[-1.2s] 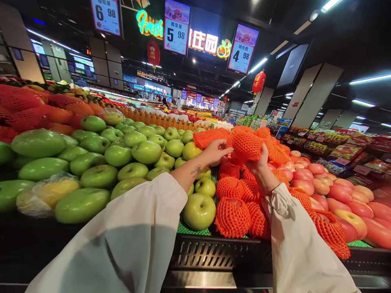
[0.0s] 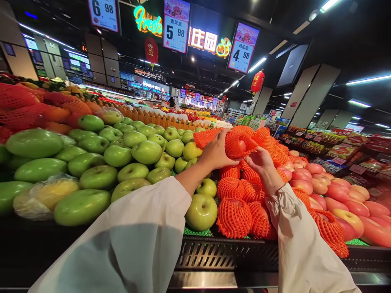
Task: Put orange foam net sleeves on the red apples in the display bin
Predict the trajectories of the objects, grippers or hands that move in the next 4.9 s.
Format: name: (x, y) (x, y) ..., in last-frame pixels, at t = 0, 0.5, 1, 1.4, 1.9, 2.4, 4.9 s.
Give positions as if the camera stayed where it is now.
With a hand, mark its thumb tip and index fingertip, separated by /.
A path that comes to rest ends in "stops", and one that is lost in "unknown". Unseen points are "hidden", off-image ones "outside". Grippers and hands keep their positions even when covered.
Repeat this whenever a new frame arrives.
orange foam net sleeve: (239, 144) (243, 145) (237, 149) (237, 152) (238, 155) (243, 150) hidden
red apple: (236, 145) (238, 145) (236, 149) (236, 152) (238, 155) (244, 150) hidden
left hand: (239, 161)/(232, 132) (238, 161)/(235, 130) (235, 161)/(235, 135) (234, 164)/(237, 139) (235, 167)/(241, 141) (233, 147)/(230, 134) (225, 157)/(216, 153)
right hand: (249, 143)/(247, 137) (246, 145)/(243, 141) (243, 151)/(238, 143) (238, 152)/(234, 145) (239, 155)/(238, 152) (249, 143)/(245, 147) unknown

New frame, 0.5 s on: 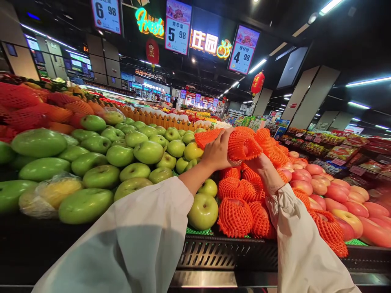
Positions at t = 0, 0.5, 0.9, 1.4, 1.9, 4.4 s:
orange foam net sleeve: (243, 146) (238, 150) (238, 153) (239, 155) (243, 150) hidden
red apple: (239, 146) (237, 150) (237, 153) (238, 155) (244, 151) hidden
left hand: (239, 162)/(236, 131) (236, 162)/(235, 136) (235, 164)/(237, 139) (235, 167)/(242, 142) (234, 148)/(231, 135) (226, 157)/(217, 153)
right hand: (246, 146)/(244, 142) (243, 152)/(239, 144) (238, 153)/(234, 146) (239, 155)/(239, 153) (249, 143)/(245, 148) unknown

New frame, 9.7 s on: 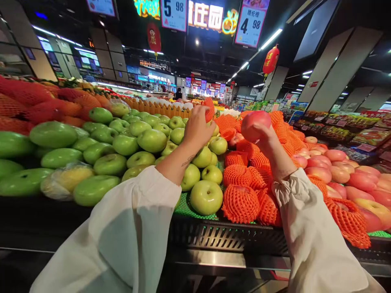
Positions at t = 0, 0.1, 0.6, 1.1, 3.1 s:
orange foam net sleeve: (208, 109) (209, 111) (220, 118) (231, 119) (227, 149)
red apple: (255, 125) (243, 134) (226, 152) (224, 154) hidden
left hand: (211, 122)/(212, 111) (210, 123)/(210, 109) (216, 127)/(217, 114) (218, 120)/(213, 109) (218, 139)/(213, 142)
right hand: (251, 124)/(251, 116) (238, 142)/(237, 122) (227, 162)/(222, 143) (224, 157)/(221, 141) (231, 149)/(231, 150)

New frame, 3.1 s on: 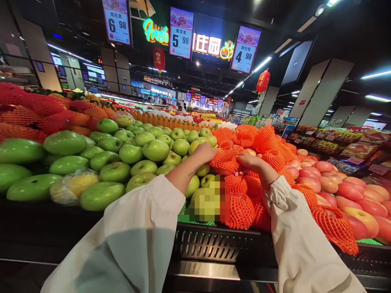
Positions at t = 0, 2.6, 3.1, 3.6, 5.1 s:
orange foam net sleeve: (225, 160) (235, 146) (234, 142) (216, 128) (234, 152)
red apple: hidden (233, 147) (230, 143) (211, 131) (233, 153)
left hand: (216, 150)/(211, 153) (233, 131)/(235, 138) (229, 130)/(230, 137) (208, 120)/(216, 125) (229, 132)/(234, 146)
right hand: (228, 159)/(228, 161) (240, 130)/(227, 136) (240, 133)/(239, 136) (252, 126)/(244, 137) (241, 134)/(234, 141)

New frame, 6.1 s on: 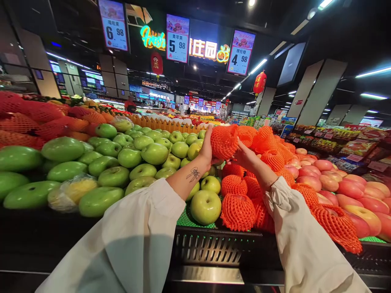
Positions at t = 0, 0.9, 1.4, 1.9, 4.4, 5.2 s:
orange foam net sleeve: (225, 142) (226, 142) (224, 140) (225, 142) (251, 135) (220, 130)
red apple: (224, 142) (226, 143) (223, 141) (225, 143) (251, 136) (220, 130)
right hand: (233, 136)/(226, 148) (230, 152)/(232, 155) (241, 142)/(238, 142) (242, 141)/(239, 139) (239, 146)/(260, 122) (236, 159)/(242, 150)

